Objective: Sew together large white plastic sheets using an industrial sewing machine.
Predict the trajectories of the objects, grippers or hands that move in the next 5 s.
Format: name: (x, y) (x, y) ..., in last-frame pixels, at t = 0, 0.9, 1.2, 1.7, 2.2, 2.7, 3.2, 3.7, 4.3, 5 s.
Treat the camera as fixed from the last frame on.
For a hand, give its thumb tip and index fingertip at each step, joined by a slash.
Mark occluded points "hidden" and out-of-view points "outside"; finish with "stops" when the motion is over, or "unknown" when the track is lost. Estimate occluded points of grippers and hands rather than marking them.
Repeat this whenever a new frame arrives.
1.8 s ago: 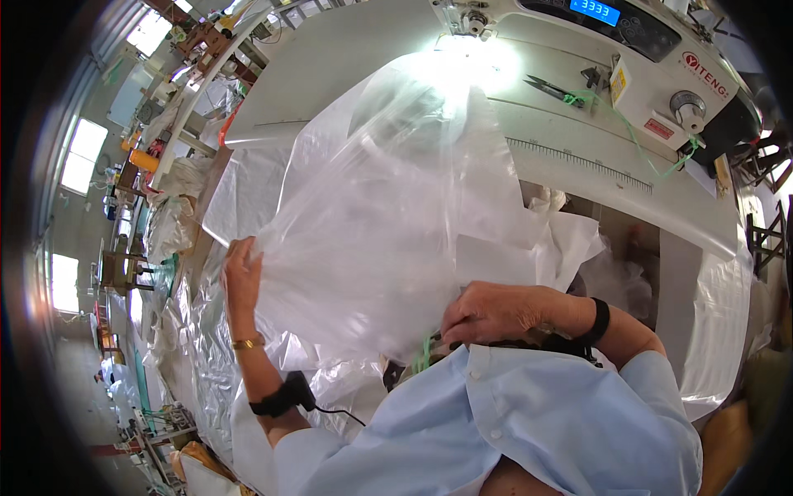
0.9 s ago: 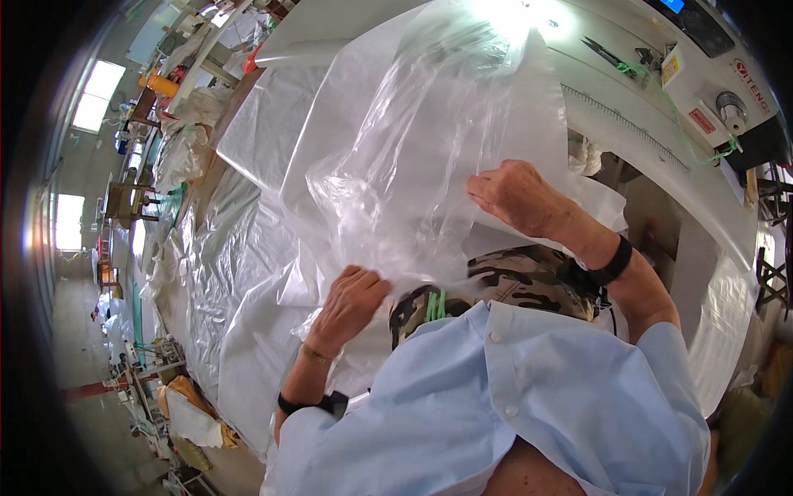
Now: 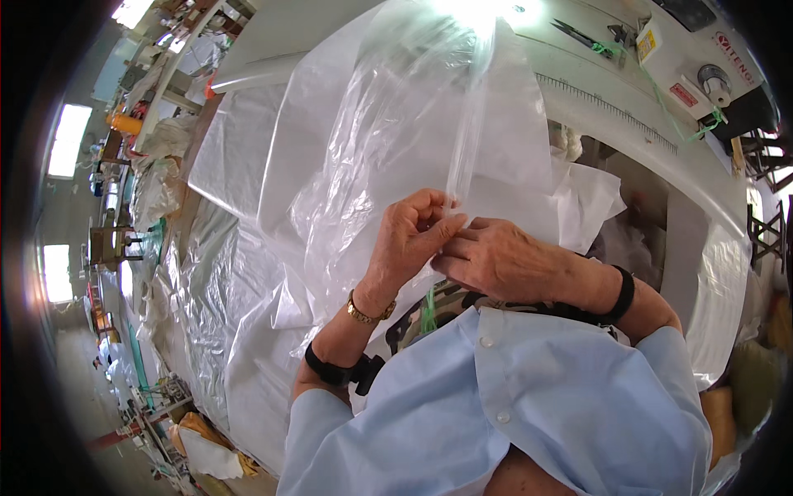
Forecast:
clear plastic film: (390, 143) (387, 166) (411, 164) (409, 170) (380, 172) (325, 91) (359, 165) (385, 142) (399, 76) (383, 70)
large white plastic sheet: (403, 155) (390, 174) (393, 186) (386, 190) (369, 183) (323, 126) (364, 179) (384, 153) (397, 94) (376, 82)
left hand: (460, 220)/(459, 215) (478, 222)/(472, 230) (484, 222)/(479, 225) (468, 220)/(470, 236) (442, 217)/(433, 235) (407, 183)/(391, 183) (431, 240)/(431, 234) (437, 252)/(449, 217) (445, 121)/(451, 116) (489, 53)/(474, 12)
right hand: (460, 271)/(447, 259) (493, 245)/(503, 253) (499, 292)/(515, 292) (469, 330)/(485, 317) (468, 275)/(478, 258) (297, 194)/(288, 175) (471, 81)/(473, 59) (468, 54)/(476, 26) (459, 83)/(467, 26) (490, 48)/(479, 6)

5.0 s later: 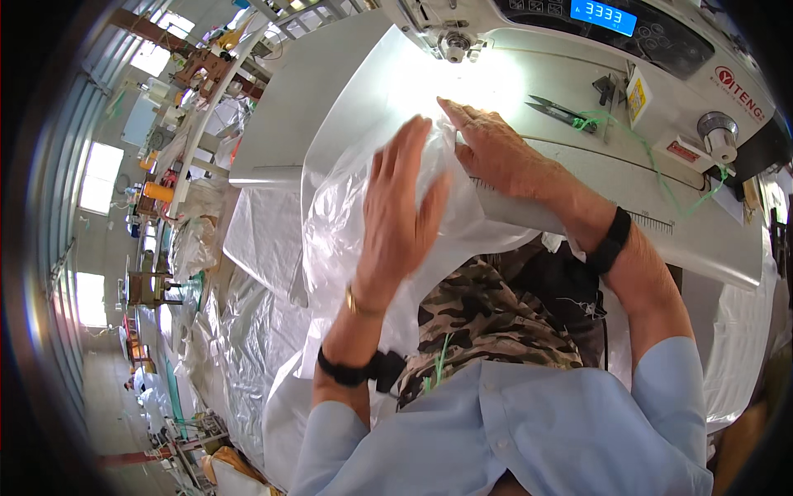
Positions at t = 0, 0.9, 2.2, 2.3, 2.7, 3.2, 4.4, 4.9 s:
clear plastic film: (353, 205) (370, 224) (329, 241) (328, 246) (320, 224) (326, 274) (321, 275) (329, 265)
large white plastic sheet: (359, 198) (374, 229) (337, 290) (336, 296) (328, 294) (322, 322) (320, 343) (320, 343)
left hand: (446, 177)/(425, 130) (392, 297)/(395, 292) (399, 378)/(402, 362) (401, 364)/(403, 345) (362, 263)/(355, 258) (381, 392)/(380, 382) (382, 325)/(385, 321) (357, 320)/(355, 322)
right hand: (462, 147)/(445, 99) (454, 290)/(451, 295) (429, 312)/(428, 309) (429, 311)/(430, 308) (454, 300)/(459, 285) (380, 334)/(379, 333) (388, 329)/(394, 336) (387, 327)/(389, 333)

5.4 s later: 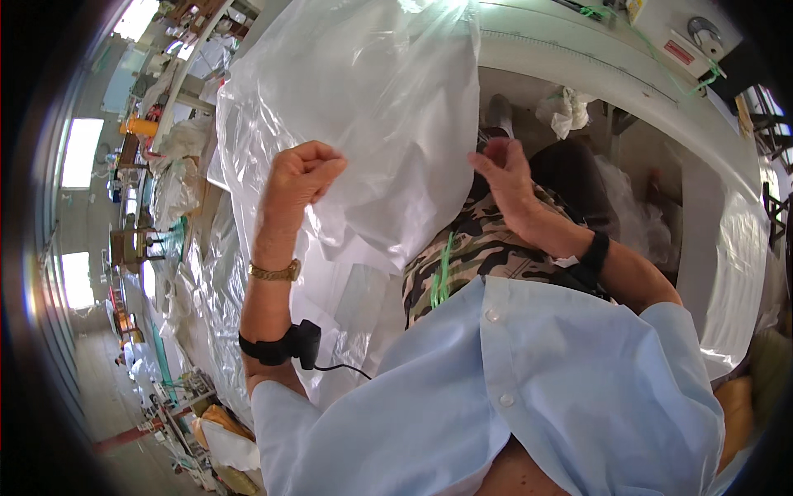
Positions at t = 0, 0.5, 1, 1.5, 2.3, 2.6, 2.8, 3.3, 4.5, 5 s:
clear plastic film: (347, 105) (346, 104) (345, 131) (345, 138) (353, 117) (364, 75) (364, 57) (357, 28) (349, 29) (353, 15)
large white plastic sheet: (359, 143) (354, 138) (327, 172) (328, 187) (338, 140) (350, 96) (350, 77) (347, 61) (355, 111) (376, 121)
left hand: (341, 158)/(336, 158) (431, 184)/(428, 187) (447, 198)/(444, 200) (444, 200)/(438, 197) (456, 213)/(465, 190) (450, 190)/(455, 174) (440, 149)/(447, 139) (459, 30)/(453, 41) (375, 100)/(351, 91) (295, 99)/(297, 100)
right hand: (470, 153)/(483, 148) (452, 188)/(446, 204) (443, 251)/(446, 248) (455, 243)/(454, 231) (473, 11)/(482, 1) (469, 17)/outside (464, 23)/(474, 0) (469, 24)/(472, 2) (434, 144)/(436, 137) (494, 150)/(485, 142)

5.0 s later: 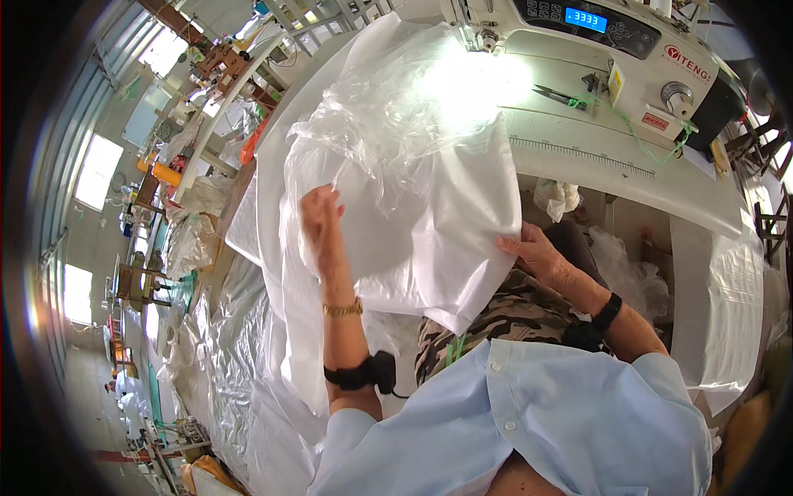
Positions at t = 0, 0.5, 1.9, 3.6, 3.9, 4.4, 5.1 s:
clear plastic film: (378, 118) (375, 139) (380, 160) (391, 180) (383, 190) (372, 200) (373, 217)
large white plastic sheet: (396, 217) (399, 203) (370, 198) (378, 224) (360, 229) (350, 241) (343, 249)
left hand: (328, 192)/(329, 191) (295, 217)/(294, 219) (461, 164)/(469, 133) (463, 229)/(462, 239) (471, 242)/(470, 244) (454, 252)/(446, 254) (446, 285)/(451, 239)
right hand: (495, 241)/(488, 232) (496, 203)/(505, 166) (438, 242)/(433, 266) (474, 262)/(463, 263) (464, 299)/(469, 294) (452, 327)/(452, 316) (483, 157)/(482, 147)

